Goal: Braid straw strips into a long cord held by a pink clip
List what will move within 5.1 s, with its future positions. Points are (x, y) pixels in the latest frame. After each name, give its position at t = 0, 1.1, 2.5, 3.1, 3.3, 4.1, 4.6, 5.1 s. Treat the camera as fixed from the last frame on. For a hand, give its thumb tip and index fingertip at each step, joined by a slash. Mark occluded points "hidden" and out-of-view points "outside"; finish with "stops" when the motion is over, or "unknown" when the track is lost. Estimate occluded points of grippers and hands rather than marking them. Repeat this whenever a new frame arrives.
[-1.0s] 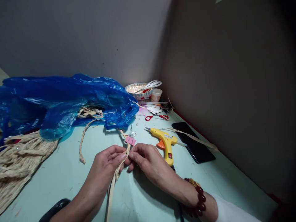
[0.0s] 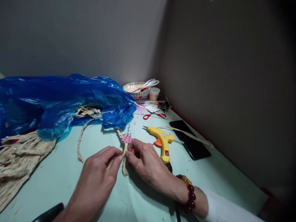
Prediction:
braided straw cord with pink clip: (125, 152) (132, 151) hidden (129, 151) (128, 151) (130, 154) (127, 153) (128, 150)
long flat straw strip: (189, 135) (189, 135) (189, 135) (183, 140) (138, 150) (181, 159) (173, 150) (168, 150)
left hand: (125, 154)/(126, 161) (136, 153)/(137, 157) unknown
right hand: (129, 152)/(130, 157) (132, 150)/(134, 152) (160, 133)/(156, 131) (172, 122)/(166, 121) (142, 149)/(144, 159) (136, 155)/(140, 162) (135, 152)/(136, 158) (135, 156)/(132, 162)

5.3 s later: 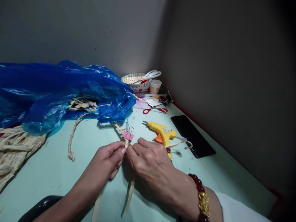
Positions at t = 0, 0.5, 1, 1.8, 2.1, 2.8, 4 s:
long flat straw strip: (169, 146) (169, 159) (161, 169) (111, 194) (112, 194) (114, 193) hidden
left hand: (132, 150)/(125, 155) (126, 150)/(124, 160) (130, 149)/(124, 157) (125, 149)/(125, 157) (126, 149)/(128, 152) (123, 152)/(126, 152) (118, 176)/(125, 156)
right hand: (136, 155)/(132, 161) (131, 160)/(130, 165) (123, 171)/(120, 168) (123, 153)/(123, 158) (126, 151)/(124, 160) (128, 153)/(135, 165) (123, 153)/(131, 168)

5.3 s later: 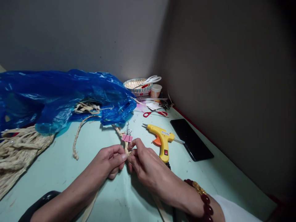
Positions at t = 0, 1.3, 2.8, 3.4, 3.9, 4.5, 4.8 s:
braided straw cord with pink clip: (127, 152) (123, 154) (127, 154) (125, 155) (126, 154) (123, 156) (123, 158)
left hand: (130, 154)/(126, 162) (126, 155)/(124, 165) (126, 161)/(125, 171) (129, 157)/(125, 163) (128, 161)/(123, 171) (127, 160)/(121, 169) (128, 162)/(123, 171)
right hand: (132, 158)/(132, 158) (128, 169)/(127, 163) (127, 154)/(126, 170) (132, 165)/(131, 167) (132, 174)/(129, 177) (122, 173)/(126, 173) (124, 160)/(124, 170)

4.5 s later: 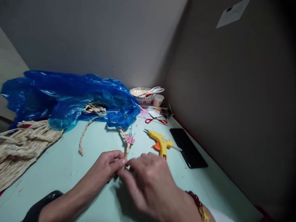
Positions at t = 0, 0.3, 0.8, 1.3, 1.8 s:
left hand: (130, 159)/(124, 167) (131, 161)/(126, 169) (127, 159)/(119, 178) (123, 175)/(128, 177) (132, 161)/(132, 164)
right hand: (126, 169)/(128, 171) (128, 158)/(127, 168) stops

